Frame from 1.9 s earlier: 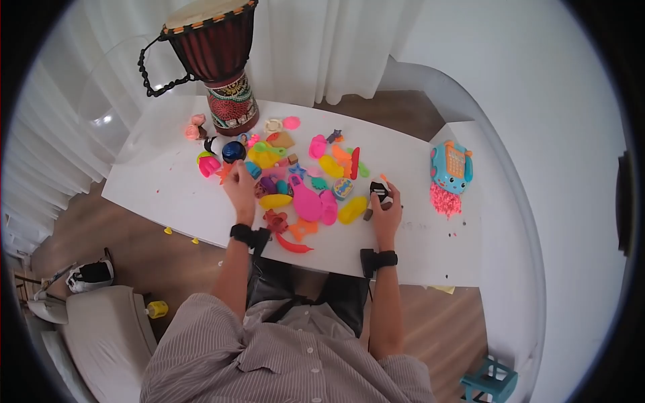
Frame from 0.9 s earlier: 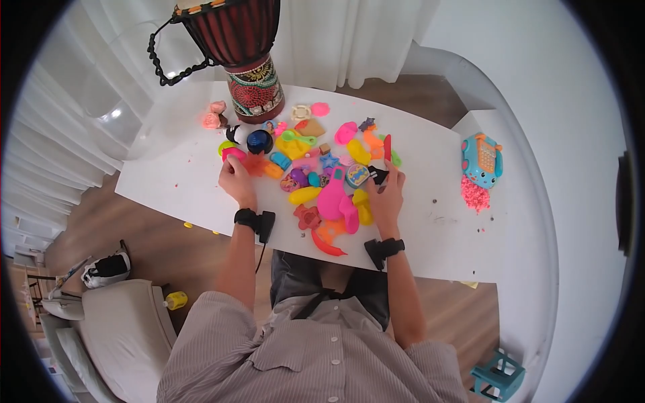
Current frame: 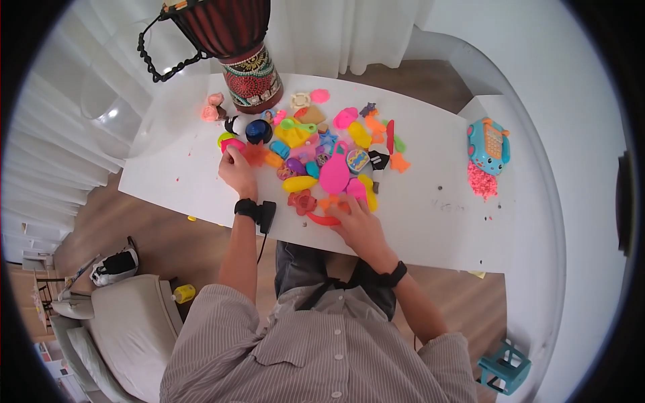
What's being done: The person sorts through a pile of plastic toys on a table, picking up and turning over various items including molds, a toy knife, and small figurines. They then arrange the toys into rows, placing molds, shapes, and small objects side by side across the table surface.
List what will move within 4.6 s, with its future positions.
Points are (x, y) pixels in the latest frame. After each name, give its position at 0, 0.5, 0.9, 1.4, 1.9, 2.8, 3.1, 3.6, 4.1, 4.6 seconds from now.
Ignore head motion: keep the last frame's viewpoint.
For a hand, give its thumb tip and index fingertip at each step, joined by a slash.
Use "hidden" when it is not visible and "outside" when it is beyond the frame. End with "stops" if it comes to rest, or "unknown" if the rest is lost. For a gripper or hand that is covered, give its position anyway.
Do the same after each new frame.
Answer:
light bulb with black wrap: (378, 164) (378, 164) (378, 164) (378, 164) (378, 164) (398, 159) (460, 144) stops
left hand: (232, 145)/(241, 152) (226, 138)/(236, 145) (207, 155)/(219, 164) (215, 145)/(229, 151) (212, 141)/(225, 146) (219, 142)/(229, 147) stops
right hand: (337, 227)/(333, 212) (341, 222)/(340, 204) (383, 204)/(389, 192) (402, 179)/(403, 186) (397, 173)/(400, 178) (394, 171)/(393, 176) (457, 152)/(455, 157) (451, 151)/(456, 158) (453, 153)/(460, 154) (420, 125)/(423, 117)

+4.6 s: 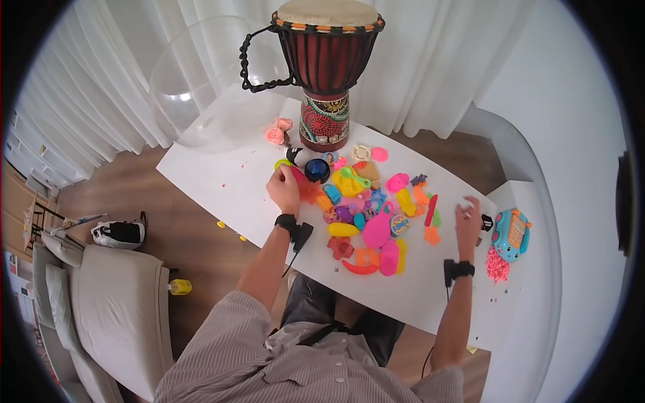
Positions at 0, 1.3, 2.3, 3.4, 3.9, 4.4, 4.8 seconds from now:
light bulb with black wrap: (296, 156) (370, 170) (414, 228) (442, 234) (450, 240) (475, 216) (473, 217)
left hand: (283, 164)/(289, 172) (289, 163)/(293, 171) (414, 224)/(421, 212) (428, 246)/(423, 241) (429, 252)/(429, 245) (407, 249)/(408, 243) (393, 242)/(395, 233)
right hand: (460, 206)/(465, 199) (377, 163)/(373, 161) (446, 250)/(438, 228) (463, 231)/(462, 213) (444, 248)/(461, 226) (470, 220)/(474, 220) (467, 222)/(472, 228)

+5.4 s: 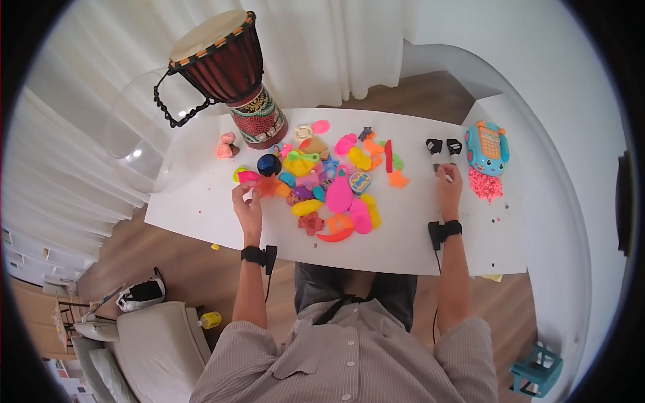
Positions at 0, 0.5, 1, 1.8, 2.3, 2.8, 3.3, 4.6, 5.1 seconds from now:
orange spiky flower toy: (267, 186) (266, 187) (265, 188) (251, 184) (255, 183) (256, 186) (248, 188) (243, 184) (245, 184)
pink toy pan: (340, 192) (340, 192) (339, 194) hidden hidden hidden hidden (326, 189) (326, 189)
purple toy eggplant: (301, 192) (301, 192) (301, 192) (295, 191) (298, 188) (292, 183) (281, 190) stops
left hand: (258, 191)/(254, 184) (280, 189)/(271, 170) (276, 188)/(269, 177) (262, 184)/(252, 174) (266, 183)/(257, 177) (260, 183)/(259, 179) (241, 184)/(247, 180) (246, 181)/(241, 177) (241, 182)/(238, 177)
right hand: (439, 168)/(441, 165) (354, 193)/(360, 169) (338, 211)/(340, 183) (305, 198)/(302, 179) (310, 193)/(302, 180) (312, 185)/(307, 172) (321, 189)/(313, 172) (283, 201)/(276, 188) (275, 195)/(275, 192)

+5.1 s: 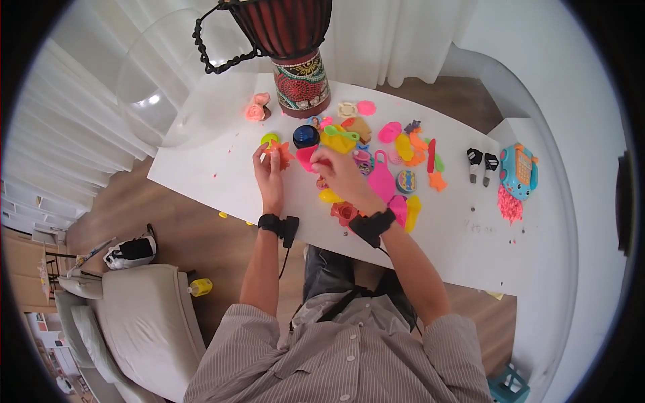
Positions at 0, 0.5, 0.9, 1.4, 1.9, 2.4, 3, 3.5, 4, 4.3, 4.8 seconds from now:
pink toy cup: (307, 157) (337, 153) (314, 172) (302, 170) stops
right hand: (315, 173)/(314, 169) (354, 148)/(346, 142) (322, 160)/(314, 152) (337, 199)/(332, 182) (343, 224)/(341, 201) (352, 217)/(346, 201) (399, 213)/(408, 186) (395, 228)/(401, 202) (386, 227)/(386, 209) (378, 224)/(381, 205) (389, 218)/(395, 203)

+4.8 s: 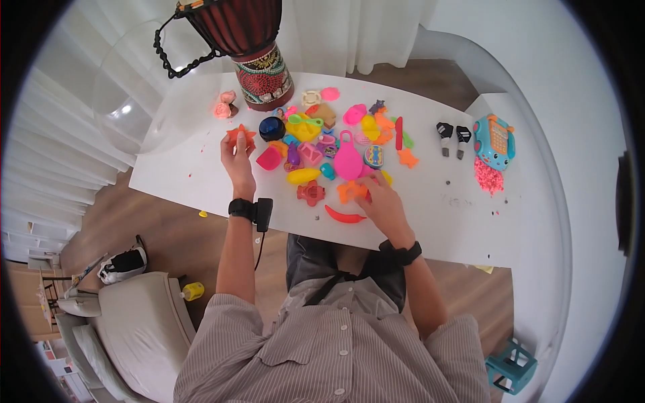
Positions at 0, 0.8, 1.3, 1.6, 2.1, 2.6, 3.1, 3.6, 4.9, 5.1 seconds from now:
orange spiky flower toy: (241, 138) (268, 129) (256, 138) (239, 145) (247, 147) stops
red toy chili pepper: (344, 217) (360, 182) (323, 171) (330, 175) stops
small red-orange figurine: hidden hidden (312, 109) (312, 109) (312, 109) (312, 109) (312, 109) hidden (312, 99) (331, 92)
light green toy spoon: (304, 120) (304, 120) (304, 120) (304, 120) (304, 120) (302, 119) (320, 127) hidden (323, 136) (323, 136)
left hand: (240, 133)/(239, 130) (267, 134)/(263, 124) (254, 143)/(246, 133) (239, 147)/(232, 140) (248, 144)/(242, 138) stops
right hand: (358, 197)/(362, 182) (350, 193)/(355, 176) (325, 182)/(328, 164) (332, 156)/(335, 140) (334, 154)/(335, 135) (313, 128)/(310, 117) (334, 127)/(327, 121) (304, 112)/(294, 102) (318, 119)/(311, 103) (333, 113)/(327, 101)

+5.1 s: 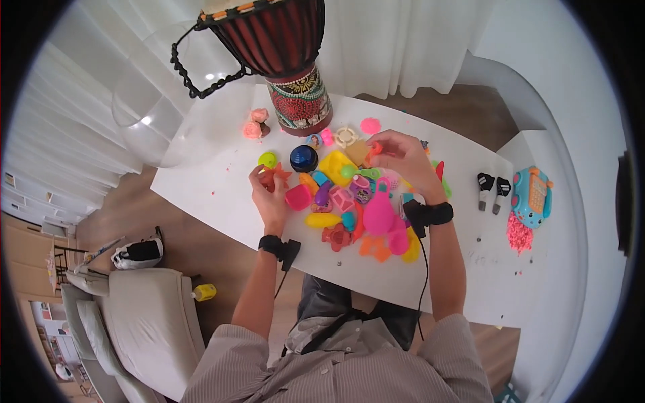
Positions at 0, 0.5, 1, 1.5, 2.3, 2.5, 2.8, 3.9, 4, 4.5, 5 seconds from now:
orange spiky flower toy: (276, 176) (271, 180) (269, 174) (260, 180) stops
pink shaped sand mold: (395, 153) (395, 153) (395, 153) (395, 153) (395, 153) (400, 150) (393, 147) (389, 141) (387, 143) (383, 154) (392, 143)
yellow shaped sand mold: (410, 173) (410, 173) (410, 173) (410, 173) (410, 173) (410, 173) (410, 173) (410, 173) (410, 173) (404, 174) (415, 153)
dark gray figurine: hidden hidden hidden hidden (423, 144) (419, 148) (423, 142) (399, 150) stops
small red-orange figurine: (374, 151) (417, 149) (417, 152) (416, 156) (416, 156) (416, 156) (416, 156) (416, 156) (416, 156) (416, 156) hidden
left hand: (278, 175)/(265, 166) (265, 169)/(258, 166) (263, 160)/(261, 163) (289, 105)/(289, 101) (398, 164)/(392, 143) (395, 163)/(390, 142) (388, 159)/(384, 140) (380, 152)/(383, 136) (375, 151)/(381, 137) (374, 152)/(377, 144) (385, 141)/(388, 131)
right hand: (373, 163)/(368, 146) (403, 159)/(402, 157) (397, 166)/(398, 156) (408, 163)/(404, 151) (426, 159)/(424, 142) (419, 158)/(422, 147) (423, 153)/(424, 144) (405, 167)/(398, 149) (416, 165)/(409, 146) (405, 181)/(403, 160) (417, 159)/(417, 150)

